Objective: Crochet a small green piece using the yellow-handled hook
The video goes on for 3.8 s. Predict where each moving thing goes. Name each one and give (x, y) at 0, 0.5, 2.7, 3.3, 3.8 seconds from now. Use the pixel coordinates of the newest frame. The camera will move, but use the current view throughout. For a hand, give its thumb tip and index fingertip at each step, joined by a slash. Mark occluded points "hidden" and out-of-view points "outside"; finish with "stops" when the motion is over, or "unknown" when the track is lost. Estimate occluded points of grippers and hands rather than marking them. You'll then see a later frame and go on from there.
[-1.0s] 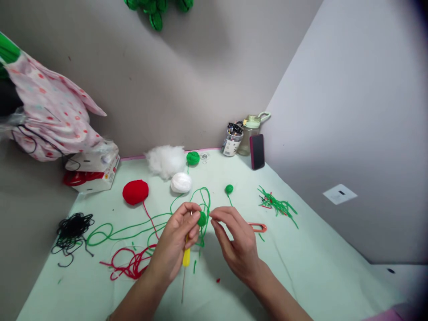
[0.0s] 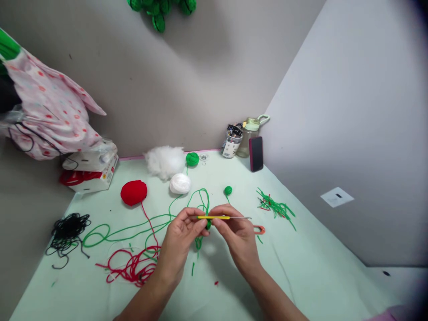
yellow-handled crochet hook: (214, 218) (224, 214) (213, 233) stops
small green crochet piece: (207, 224) (210, 220) (199, 231) stops
black phone with pink case: (256, 153) (256, 153) hidden (249, 175) (249, 175)
left hand: (210, 217)/(203, 215) (204, 216)/(198, 204) (203, 216)/(199, 225) stops

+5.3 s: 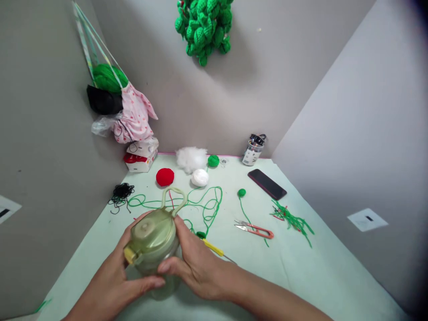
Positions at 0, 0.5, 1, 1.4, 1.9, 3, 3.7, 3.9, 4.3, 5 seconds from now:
yellow-handled crochet hook: (213, 247) (213, 247) (215, 242) (221, 222) (238, 171) (251, 174) (253, 177) (247, 179) (241, 182) (237, 185)
small green crochet piece: (201, 235) (201, 235) (202, 239) (214, 229) (216, 190) (223, 176) (226, 183) (229, 187) (225, 188) (222, 188)
green water bottle with loop handle: (156, 250) (133, 232) (106, 211) stops
loose green yarn strand: (203, 207) (203, 207) (203, 207) (203, 207) (203, 207) (226, 193) (210, 202) (213, 208) (209, 211) (210, 212)
right hand: (147, 275)/(156, 220) (235, 211)/(233, 213) (219, 248)/(218, 248) (222, 227)/(224, 226) (279, 183)/(254, 164) (246, 176)/(242, 169) (255, 175)/(245, 173) (242, 180)/(235, 177) (227, 185)/(229, 181) (224, 190)/(228, 185)

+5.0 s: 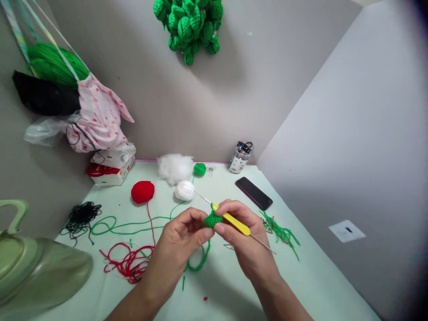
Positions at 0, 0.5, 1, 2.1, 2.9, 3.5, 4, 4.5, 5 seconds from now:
yellow-handled crochet hook: (231, 219) (240, 215) (241, 234) (252, 224) (252, 209) (266, 231) (233, 285) (256, 238) (249, 227)
small green crochet piece: (213, 220) (222, 219) (217, 236) (216, 230) (209, 228) (206, 226) (209, 228) (207, 226) (210, 229)
loose green yarn strand: (198, 259) (183, 225) (176, 227) (194, 219) (190, 215) (188, 216) (191, 216) (190, 216) (199, 213)
left hand: (217, 225)/(210, 225) (167, 200)/(153, 235) (177, 223)/(193, 243) (215, 226)/(207, 198) (211, 223)/(207, 199) (208, 222)/(203, 198) (213, 225)/(205, 201) (212, 223)/(204, 199) (215, 224)/(212, 205)
right hand: (215, 226)/(220, 217) (223, 220)/(233, 218) (221, 243)/(231, 239) (226, 220)/(220, 221) (240, 207)/(230, 221) (239, 226)/(225, 233) (215, 243)/(200, 238) (222, 226)/(211, 227) (225, 220)/(216, 223)

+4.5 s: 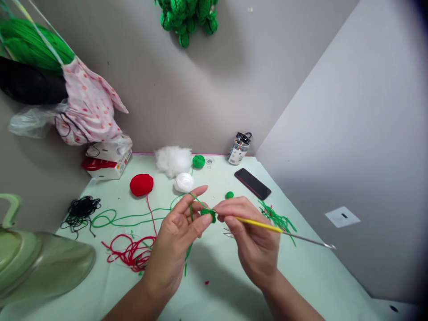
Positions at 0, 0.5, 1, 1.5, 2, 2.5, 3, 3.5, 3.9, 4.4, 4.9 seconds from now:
yellow-handled crochet hook: (257, 225) (251, 214) (257, 201) (266, 237) (267, 218) (236, 257) (235, 256) (253, 203) (260, 217) (256, 208) (252, 213)
loose green yarn strand: (191, 205) (199, 202) (195, 205) (187, 206) (186, 205) (199, 204) (196, 203) (195, 203) (190, 203) (193, 203) (199, 206)
left hand: (213, 212)/(205, 189) (216, 213)/(212, 194) (212, 212)/(210, 194) (207, 210)/(203, 192) (207, 210)/(202, 189) (211, 210)/(208, 192) (214, 210)/(209, 189) (211, 208)/(210, 193) (209, 213)/(205, 194) (209, 209)/(207, 188) (214, 214)/(214, 195)
right hand: (223, 214)/(212, 215) (227, 208)/(217, 211) (239, 199)/(228, 209) (234, 225)/(220, 225) (238, 213)/(225, 216) (222, 224)/(206, 222) (218, 221)/(205, 219) (231, 201)/(221, 206) (231, 213)/(218, 216) (234, 206)/(222, 211) (228, 208)/(218, 212)

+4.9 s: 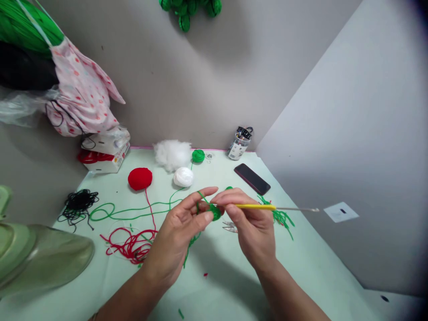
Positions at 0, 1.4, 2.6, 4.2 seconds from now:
yellow-handled crochet hook: (254, 207) (261, 227) (251, 197) (288, 209)
small green crochet piece: (214, 211) (210, 210) (213, 213) (254, 244)
loose green yarn strand: (199, 200) (199, 198) (201, 200) (191, 247)
right hand: (229, 202)/(219, 205) (230, 212)/(216, 209) (231, 195)/(223, 200) (267, 210)/(252, 220)

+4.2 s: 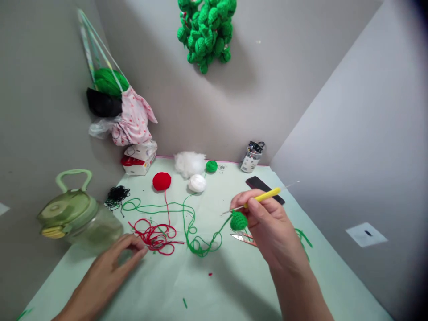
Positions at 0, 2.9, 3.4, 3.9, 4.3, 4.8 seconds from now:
yellow-handled crochet hook: (265, 196) (281, 192) (283, 192) (278, 200) (283, 220) (273, 233)
small green crochet piece: (239, 220) (254, 219) (255, 220) (250, 222) (252, 230) (232, 227)
loose green yarn strand: (196, 241) (196, 241) (196, 241) (196, 241) (188, 221) (215, 220)
right hand: (249, 195)/(240, 205) (263, 193)/(252, 205) (264, 193)/(252, 204) (264, 200)/(251, 209) (269, 213)/(259, 219) (251, 221)/(241, 222)

